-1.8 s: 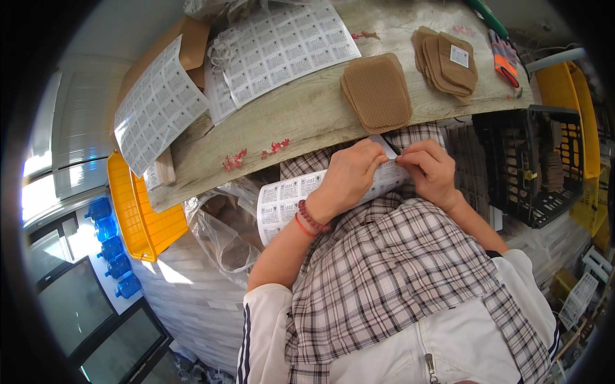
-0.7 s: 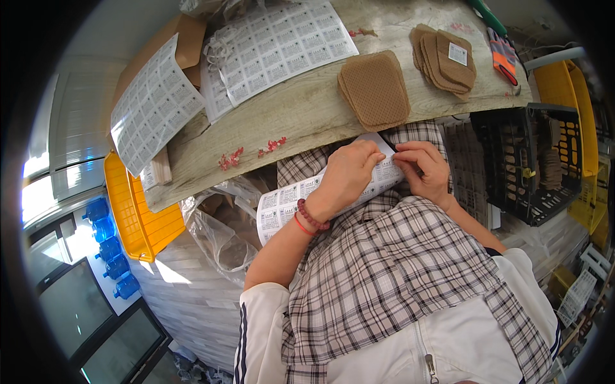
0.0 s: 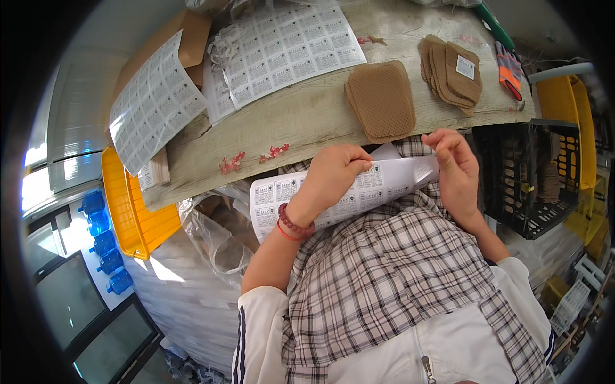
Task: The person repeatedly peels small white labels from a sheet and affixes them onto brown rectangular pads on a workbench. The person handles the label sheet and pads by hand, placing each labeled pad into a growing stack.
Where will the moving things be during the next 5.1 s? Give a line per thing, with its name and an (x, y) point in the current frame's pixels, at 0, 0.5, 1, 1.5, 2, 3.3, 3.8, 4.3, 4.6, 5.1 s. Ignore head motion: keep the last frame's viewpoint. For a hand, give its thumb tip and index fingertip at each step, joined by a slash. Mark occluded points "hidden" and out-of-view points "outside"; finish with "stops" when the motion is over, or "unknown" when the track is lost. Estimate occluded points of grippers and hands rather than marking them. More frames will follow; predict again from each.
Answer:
white label sheet: (341, 195) (322, 177) (321, 174) (320, 172) (321, 171) (315, 182) (331, 204) stops
brown rectangular pad: (383, 101) (383, 101) (383, 101) (383, 101) (381, 102) (451, 71) stops
small white label: (426, 169) (384, 98) (386, 98) (382, 97) (380, 98) (452, 67) stops
left hand: (367, 164)/(366, 163) (379, 153)/(379, 147) (378, 152)/(379, 146) (375, 150)/(375, 147) (377, 148)/(377, 143) (368, 141)/(366, 136) (356, 195)/(351, 177) stops
right hand: (438, 149)/(435, 149) (393, 86)/(395, 85) (394, 84)/(394, 85) (392, 86)/(394, 84) (392, 87)/(394, 83) (395, 132)/(394, 116) (379, 175)/(379, 167) (377, 184)/(378, 176) stops

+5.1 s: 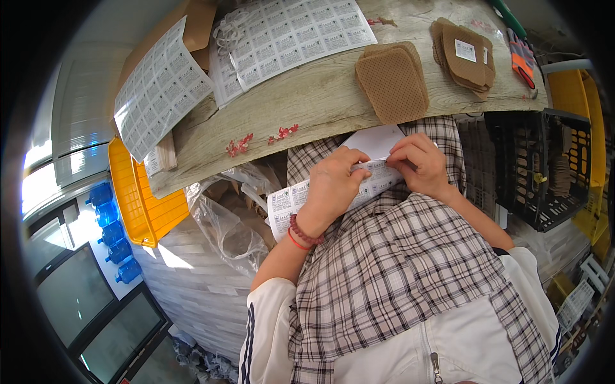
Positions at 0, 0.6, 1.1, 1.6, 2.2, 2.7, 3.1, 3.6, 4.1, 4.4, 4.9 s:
white label sheet: (341, 187) (347, 173) (328, 158) (328, 154) (327, 151) (330, 151) (328, 150) (352, 152) (350, 182) stops
brown rectangular pad: (392, 85) (392, 85) (392, 85) (392, 85) (392, 85) (392, 85) (394, 87) (468, 54) stops
small white label: (379, 168) (414, 134) (395, 83) (396, 84) (394, 85) (394, 86) (392, 85) (467, 50) stops
small white label: hidden hidden hidden hidden hidden hidden hidden hidden hidden (360, 162) (404, 144)
left hand: (365, 173)/(363, 160) (359, 151)/(360, 143) (375, 135)/(380, 131) (375, 134)/(380, 130) (377, 133)/(379, 130) (377, 134)/(381, 132) (377, 134)/(378, 129) (372, 123)/(373, 116) (343, 161)/(343, 146) (345, 163)/(346, 151) (350, 156)/(345, 152)
right hand: (391, 162)/(394, 159) (425, 117)/(426, 115) (403, 70)/(405, 70) (401, 71)/(404, 68) (401, 72)/(404, 69) (405, 71)/(404, 56) (405, 67)/(407, 62) (482, 34)/(486, 24) (378, 149)/(375, 141) (377, 156)/(376, 151) (413, 122)/(411, 123)

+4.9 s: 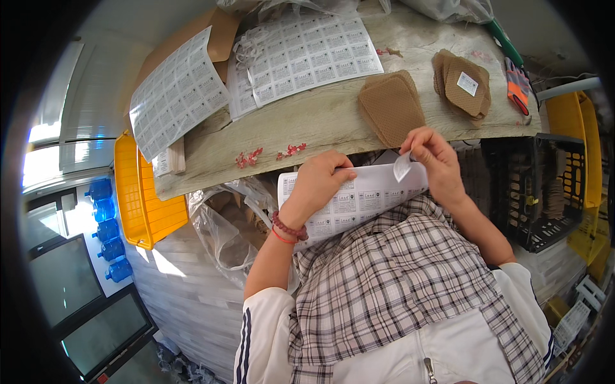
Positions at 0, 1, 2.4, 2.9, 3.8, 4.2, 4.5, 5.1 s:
white label sheet: (351, 199) (363, 181) (366, 179) (365, 179) (365, 187) (392, 200) (390, 199) (387, 199)
brown rectangular pad: (392, 110) (392, 110) (392, 110) (403, 114) (464, 94) stops
small white label: (403, 166) (394, 109) (394, 109) (400, 105) (465, 90) stops
left hand: (352, 176)/(348, 172) (383, 163)/(379, 156) (382, 156)/(379, 150) (382, 153)/(377, 147) (359, 160)/(356, 144) (378, 179)/(378, 167) (375, 176)/(375, 168) (375, 174)/(373, 170)
right hand: (412, 147)/(411, 148) (400, 97)/(403, 94) (402, 95)/(407, 92) (410, 92)/(417, 71) (410, 167)/(405, 150) (414, 178)/(413, 164) (407, 178)/(407, 169) (404, 174)/(408, 166)

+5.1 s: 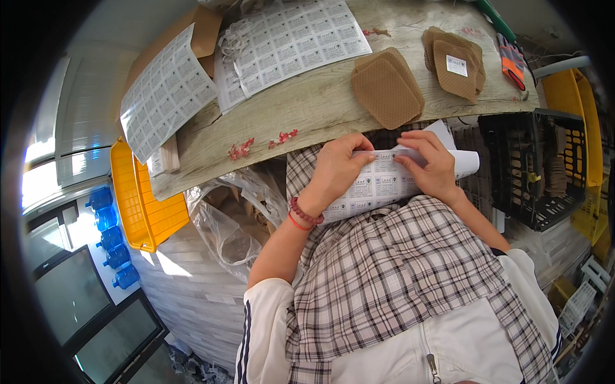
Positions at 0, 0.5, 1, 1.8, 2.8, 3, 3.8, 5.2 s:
white label sheet: (384, 180) (381, 183) (400, 167) (400, 162) (400, 165) (399, 166) (384, 178) (407, 159)
brown rectangular pad: (386, 92) (386, 92) (386, 92) (386, 92) (386, 92) (394, 86) (465, 74) (465, 74)
small white label: (385, 160) (384, 162) (396, 94) (386, 94) (382, 90) (394, 85) (466, 70) (466, 70)
small white label: hidden hidden hidden hidden hidden hidden (360, 157) (392, 70)
left hand: (370, 156)/(367, 152) (367, 162)/(365, 166) (388, 144)/(384, 136) (388, 143)/(382, 138) (387, 141)/(383, 136) (389, 143)/(382, 139) (358, 154)/(358, 148) (378, 120)/(378, 116)
right hand: (400, 154)/(403, 146) (399, 164)/(402, 162) (400, 80)/(401, 80) (390, 79)/(391, 76) (389, 74)/(393, 66) (403, 69)/(405, 60) (377, 154)/(376, 147) (400, 62)/(401, 61)

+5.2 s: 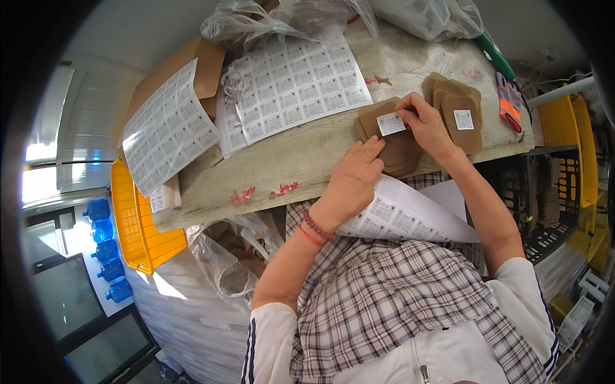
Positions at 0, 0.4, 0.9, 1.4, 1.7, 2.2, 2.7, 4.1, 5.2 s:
white label sheet: (402, 211) (400, 210) (400, 209) (398, 211) (400, 213) (399, 215) (369, 227) (383, 230) (398, 213)
brown rectangular pad: (390, 137) (390, 137) (390, 137) (390, 137) (389, 133) (393, 133) (467, 116) stops
small white label: (391, 123) (390, 125) (389, 125) (388, 126) (389, 127) (393, 124) (468, 112) stops
small white label: hidden hidden hidden hidden hidden hidden hidden (328, 233) (385, 133)
left hand: (376, 173)/(376, 169) (376, 172)/(376, 168) (379, 171)/(378, 167) (374, 175)/(375, 171) (375, 176)/(373, 173) (372, 181)/(370, 178) (306, 212)/(309, 205) (335, 218)/(333, 222) (366, 186)/(374, 176)
right hand: (399, 112)/(400, 110) (398, 113)/(399, 112) (397, 114)/(399, 112) (398, 114)/(404, 92) (405, 103)/(405, 99) (410, 109)/(410, 108) (426, 207)/(427, 177) (343, 224)/(344, 222) (392, 121)/(393, 117)

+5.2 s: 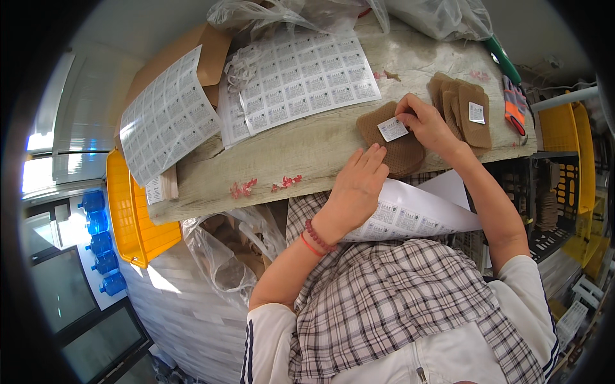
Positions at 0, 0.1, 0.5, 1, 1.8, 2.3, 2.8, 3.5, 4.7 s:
white label sheet: (404, 210) (404, 209) (402, 211) (402, 211) (397, 212) (397, 213) (352, 223) (361, 228) (352, 226)
brown rectangular pad: (390, 138) (390, 138) (390, 138) (390, 138) (390, 134) (478, 124) stops
small white label: (392, 129) (391, 130) (390, 130) (388, 132) (390, 123) (479, 120) stops
left hand: (372, 182)/(380, 172) (371, 180)/(380, 171) (372, 179)/(380, 172) (376, 180)/(379, 172) (373, 176)/(371, 174) (332, 193)/(330, 189) (297, 208)/(295, 203) (332, 238)/(332, 224) (373, 198)/(372, 190)
right hand: (400, 117)/(401, 113) (399, 118)/(402, 114) (397, 117)/(400, 115) (398, 120)/(398, 116) (403, 111)/(407, 110) (471, 143)/(477, 116) (403, 224)/(407, 195) (406, 220)/(410, 203) (407, 194)/(405, 188)

